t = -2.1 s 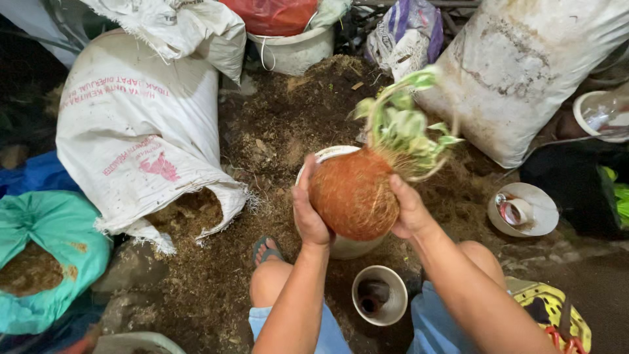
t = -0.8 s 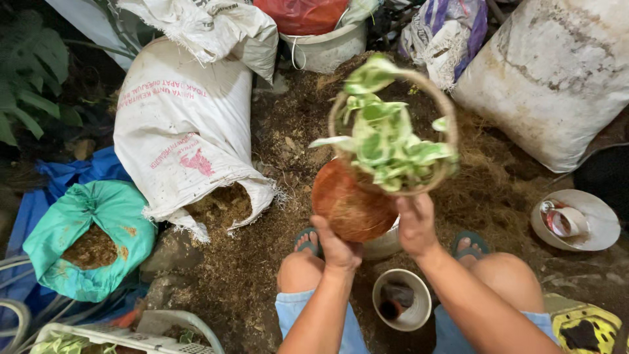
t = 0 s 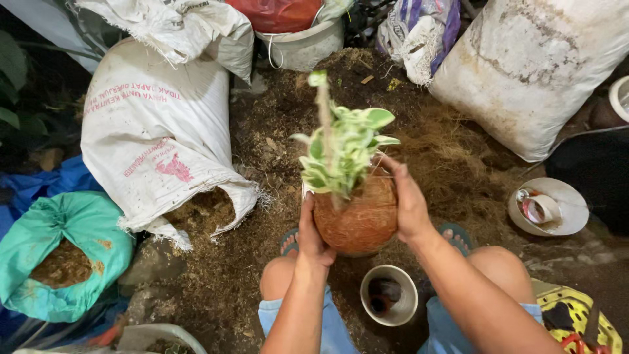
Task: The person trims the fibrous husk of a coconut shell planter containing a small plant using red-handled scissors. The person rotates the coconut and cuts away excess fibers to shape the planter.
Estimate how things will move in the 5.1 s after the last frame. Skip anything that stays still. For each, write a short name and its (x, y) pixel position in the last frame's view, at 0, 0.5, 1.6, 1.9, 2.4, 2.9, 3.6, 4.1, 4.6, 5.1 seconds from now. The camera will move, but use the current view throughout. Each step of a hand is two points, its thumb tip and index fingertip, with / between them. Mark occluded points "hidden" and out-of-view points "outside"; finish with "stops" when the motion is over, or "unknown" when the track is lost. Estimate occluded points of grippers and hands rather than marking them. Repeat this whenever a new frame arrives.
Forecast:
coconut fiber planter with leafy plant: (354, 202) (332, 190) (349, 200) (360, 200) (363, 202) (358, 201) (372, 200) (375, 208) (369, 206) (376, 205)
red-handled scissors: (588, 340) (588, 340) (588, 340) (588, 340) (588, 340) (588, 340) outside (598, 277) (438, 258) (435, 254)
left hand: (308, 195)/(331, 182) (281, 204)/(308, 182) (299, 199)/(326, 187) (309, 205)/(338, 193) (343, 202)/(325, 190) (347, 206)/(329, 189) (375, 208)/(364, 181) (380, 215)/(367, 197) (383, 219)/(373, 196) (394, 227)/(382, 199)
right hand: (404, 169)/(377, 160) (363, 212)/(371, 170) (393, 192)/(373, 174) (394, 194)/(377, 192) (379, 200)/(386, 196) (371, 221)/(370, 215) outside/(602, 353) (575, 274)/(563, 256) (433, 262)/(434, 279) (434, 251)/(432, 278)

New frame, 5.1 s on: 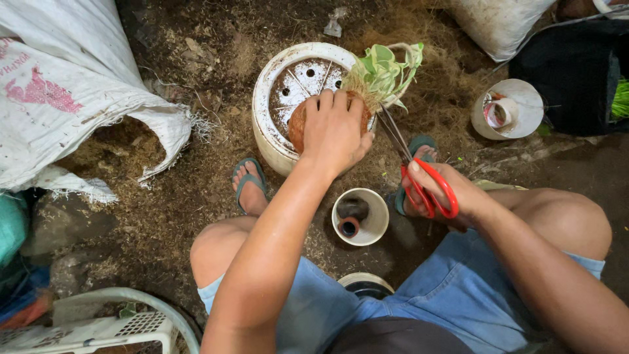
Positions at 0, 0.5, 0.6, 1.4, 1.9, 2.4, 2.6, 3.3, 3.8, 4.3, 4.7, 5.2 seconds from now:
right hand: (414, 162)/(405, 189) (397, 171)/(410, 183) (396, 178)/(417, 175) (394, 175)/(416, 173) (397, 170)/(417, 178) (407, 166)/(412, 187) (398, 166)/(411, 179) (390, 169)/(415, 167) (399, 170)/(416, 173) (408, 169)/(414, 188) (397, 174)/(414, 173) (393, 174)/(417, 177)

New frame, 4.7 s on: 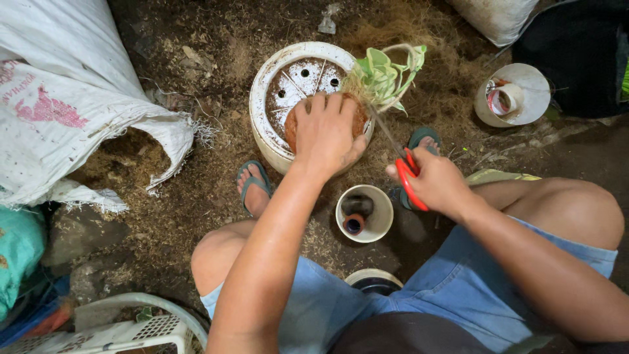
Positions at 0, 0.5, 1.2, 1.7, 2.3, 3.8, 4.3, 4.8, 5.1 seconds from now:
red-handled scissors: (402, 159) (397, 160) (399, 146) (407, 148) (410, 146) (411, 149) (422, 149) stops
left hand: (360, 140)/(349, 106) (366, 139)/(351, 106) (368, 141)/(354, 106) (366, 143)/(351, 108) (364, 146)/(349, 105) (363, 149)/(351, 118) (365, 148)/(352, 115) (366, 149)/(355, 119) (366, 150)/(355, 120)
right hand: (390, 170)/(408, 168) (385, 170)/(411, 172) (388, 163)/(420, 148) (395, 164)/(424, 157) (405, 156)/(419, 169) (405, 163)/(422, 163) (420, 160)/(423, 172) (417, 166)/(423, 165) (415, 169)/(430, 158)

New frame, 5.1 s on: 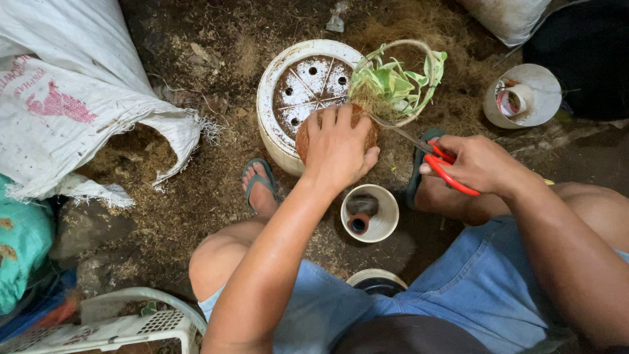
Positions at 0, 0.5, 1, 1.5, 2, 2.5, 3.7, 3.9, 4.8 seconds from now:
coconut fiber planter with leafy plant: (354, 120) (351, 120) (349, 125) (350, 124) (349, 126) (350, 126) (356, 132) stops
left hand: (374, 151)/(363, 120) (373, 154)/(363, 124) (377, 155)/(369, 125) (376, 156)/(370, 129) (377, 156)/(369, 126) (376, 156)/(370, 128) (378, 157)/(375, 136) stops
right hand: (423, 171)/(438, 160) (423, 171)/(436, 165) (421, 171)/(436, 169) (421, 162)/(428, 170) (429, 169)/(442, 182) (425, 168)/(432, 170) (420, 171)/(430, 167) (413, 171)/(434, 171) (415, 169)/(440, 164)

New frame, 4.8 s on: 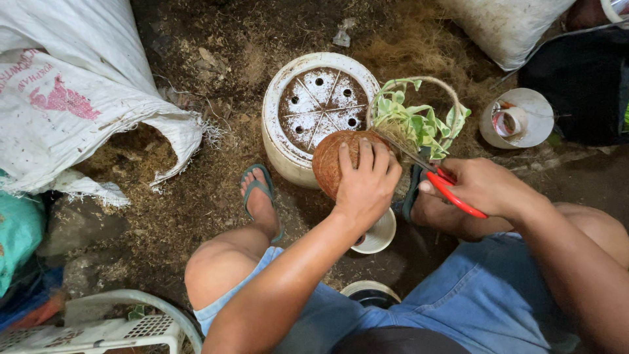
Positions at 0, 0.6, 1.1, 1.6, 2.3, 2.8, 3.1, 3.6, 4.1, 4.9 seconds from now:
coconut fiber planter with leafy plant: (366, 150) (356, 137) (351, 148) (350, 155) (359, 156) (357, 153) (359, 155) (367, 157) (366, 160) (368, 163)
red-handled scissors: (430, 170) (444, 179) (392, 163) (391, 160) (426, 182) (434, 171) (428, 167) (438, 171) (441, 174) (452, 175)
left hand: (389, 177)/(387, 156) (379, 156)/(368, 135) (369, 135)/(348, 121) (356, 126)/(349, 117) (359, 124)/(347, 109) (369, 127)/(358, 113) (370, 128)/(360, 114) (384, 169)/(358, 130) (387, 169)/(376, 125) (389, 175)/(382, 131)
right hand: (424, 189)/(446, 185) (432, 191)/(431, 183) (354, 171)/(382, 160) (353, 172)/(383, 155) (420, 209)/(445, 185) (424, 191)/(457, 165) (419, 189)/(454, 166) (433, 195)/(455, 175) (436, 199)/(455, 163) (449, 195)/(463, 162)

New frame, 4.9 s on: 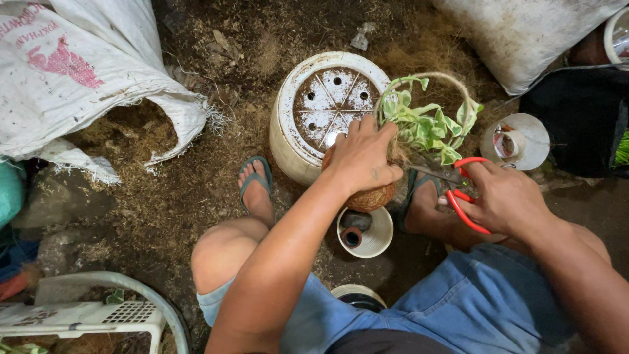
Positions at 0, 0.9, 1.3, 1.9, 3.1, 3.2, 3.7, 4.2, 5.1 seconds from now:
red-handled scissors: (454, 181) (446, 180) (449, 175) (446, 174) (445, 175) (447, 174) (442, 174) (458, 168) (412, 173)
left hand: (395, 175)/(392, 131) (400, 167)/(382, 119) (400, 167)/(387, 119) (400, 169)/(387, 123) (399, 170)/(386, 120) (399, 170)/(385, 120) (396, 172)/(383, 122) (396, 170)/(382, 116) (388, 138)/(385, 123)
right hand: (450, 200)/(466, 169) (445, 191)/(451, 205) (444, 195)/(466, 177) (444, 189)/(464, 168) (442, 191)/(447, 190) (443, 189)/(443, 190) (436, 190)/(458, 182) (450, 186)/(466, 175) (376, 175)/(405, 166)

